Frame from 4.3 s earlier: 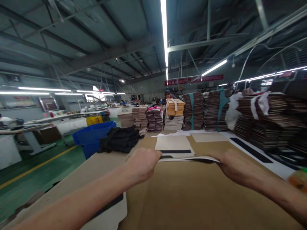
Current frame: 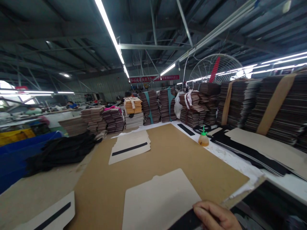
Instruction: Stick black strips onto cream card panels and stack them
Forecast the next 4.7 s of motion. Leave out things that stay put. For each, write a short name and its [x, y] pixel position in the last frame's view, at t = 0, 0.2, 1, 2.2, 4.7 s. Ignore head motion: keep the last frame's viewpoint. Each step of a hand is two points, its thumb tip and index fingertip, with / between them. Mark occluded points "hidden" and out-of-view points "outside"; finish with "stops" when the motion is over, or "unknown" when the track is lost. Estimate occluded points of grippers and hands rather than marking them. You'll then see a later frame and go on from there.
black strip: [185, 223] [162, 213] [161, 204] [159, 195] [160, 196]
right hand: [194, 201]/[191, 208] [194, 192]/[191, 193] [190, 191]/[191, 191] [186, 183]/[182, 181] unknown

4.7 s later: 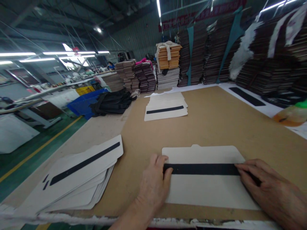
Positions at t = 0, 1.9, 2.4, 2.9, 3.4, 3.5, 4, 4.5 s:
black strip: [202, 169] [170, 106] [162, 114] [167, 115] stops
cream card panel: [206, 176] [170, 102] [163, 114] [167, 114] stops
cream card panel with black strip: [85, 164] [85, 164] [85, 164] [85, 164] [89, 165] [99, 160] [96, 169] [115, 138]
left hand: [167, 169]/[169, 162] [136, 110]/[148, 106] [149, 125]/[150, 121] [107, 132]/[118, 118] [40, 198]/[43, 183] [67, 184]/[58, 174] [69, 194]/[62, 179] [92, 137]/[103, 142]

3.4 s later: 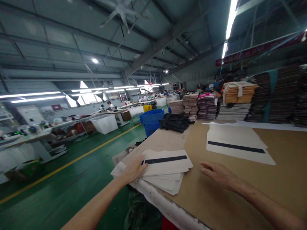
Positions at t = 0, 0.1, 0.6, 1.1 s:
cream card panel with black strip: [166, 160] [168, 160] [166, 166] [194, 149]
left hand: [145, 165]/[144, 157] [153, 165]/[147, 156] [150, 173]/[147, 161] [180, 141]/[180, 147]
right hand: [202, 168]/[198, 166] [194, 159]/[192, 162] [180, 151]/[180, 152] [221, 125]/[216, 128]

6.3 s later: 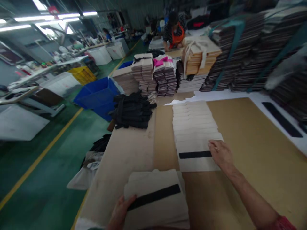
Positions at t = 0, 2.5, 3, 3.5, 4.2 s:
cream card panel with black strip: [154, 198] [204, 166] [204, 166] [204, 166] hidden
cream card panel with black strip: hidden [147, 202] [145, 204] [155, 204] [206, 170]
stack of cream panels with black strips: [158, 211] [144, 221] [145, 228] [146, 217] [146, 202]
left hand: [135, 197]/[135, 196] [127, 201]/[129, 196] [129, 201]/[128, 196] unknown
right hand: [208, 147]/[205, 145] [184, 200]/[179, 186] [167, 191]/[169, 183] [180, 185]/[180, 184] [224, 157]/[222, 153]

